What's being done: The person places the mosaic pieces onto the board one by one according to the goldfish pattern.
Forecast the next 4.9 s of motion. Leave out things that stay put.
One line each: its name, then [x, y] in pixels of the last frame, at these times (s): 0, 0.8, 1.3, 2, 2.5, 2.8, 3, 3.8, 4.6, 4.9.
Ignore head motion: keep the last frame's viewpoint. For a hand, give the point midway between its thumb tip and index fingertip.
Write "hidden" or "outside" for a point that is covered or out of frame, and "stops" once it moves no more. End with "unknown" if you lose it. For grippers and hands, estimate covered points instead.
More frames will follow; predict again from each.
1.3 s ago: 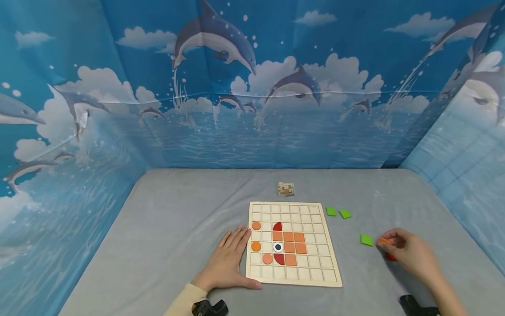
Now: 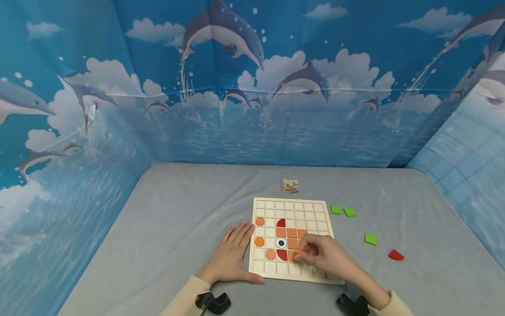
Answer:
right hand: [306, 256] [314, 257] [314, 257] [315, 256] [313, 256] [314, 255] [328, 249] [398, 256] [396, 258] [390, 258]

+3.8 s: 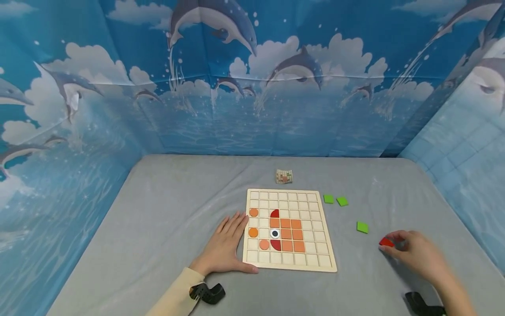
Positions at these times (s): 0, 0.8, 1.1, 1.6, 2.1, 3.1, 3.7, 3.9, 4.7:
red quarter-circle tile: [387, 243] [386, 243] [381, 245] [352, 238] [324, 241] [312, 246] stops
right hand: [390, 244] [389, 245] [383, 245] [353, 241] [330, 245] [318, 246] stops

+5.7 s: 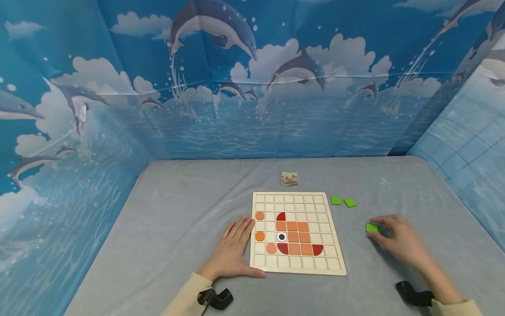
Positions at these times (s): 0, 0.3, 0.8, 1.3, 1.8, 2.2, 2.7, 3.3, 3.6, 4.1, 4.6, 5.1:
green square tile: [372, 228] [372, 228] [371, 230] [366, 229] [338, 215] [319, 208] [311, 206] stops
right hand: [377, 230] [382, 231] [382, 234] [376, 233] [347, 216] [329, 210] [320, 205] [319, 205] [319, 205] [318, 206] [348, 195] [345, 202]

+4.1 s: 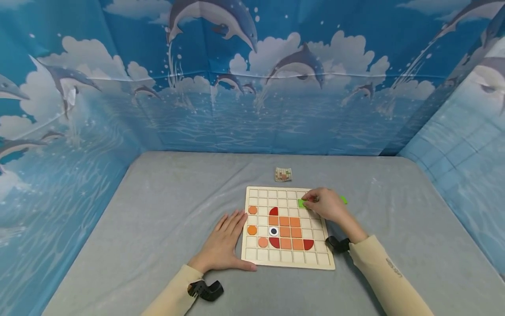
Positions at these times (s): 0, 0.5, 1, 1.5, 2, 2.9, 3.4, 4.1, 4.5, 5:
green square tile: [328, 198] [328, 198] [329, 198] [324, 203] [306, 212] stops
green square tile: [344, 200] [344, 200] [344, 200] [344, 200] [344, 200] [344, 200] [344, 200] [340, 206] [340, 210] [341, 214]
right hand: [311, 202] [341, 193] [337, 200] [333, 204] [315, 212] [315, 213] [323, 208] [348, 207] [347, 211] [350, 215]

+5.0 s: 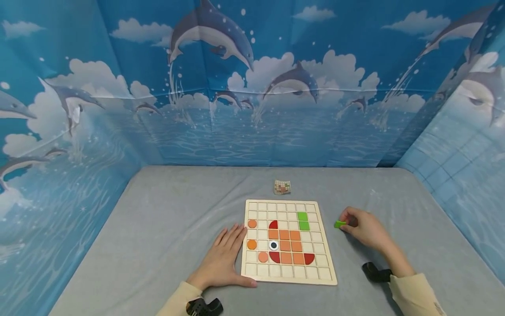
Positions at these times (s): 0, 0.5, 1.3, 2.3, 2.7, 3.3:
green square tile: [340, 225] [323, 223] [314, 226] stops
right hand: [349, 225] [333, 224] [323, 224] [323, 227] [322, 230] [339, 224]

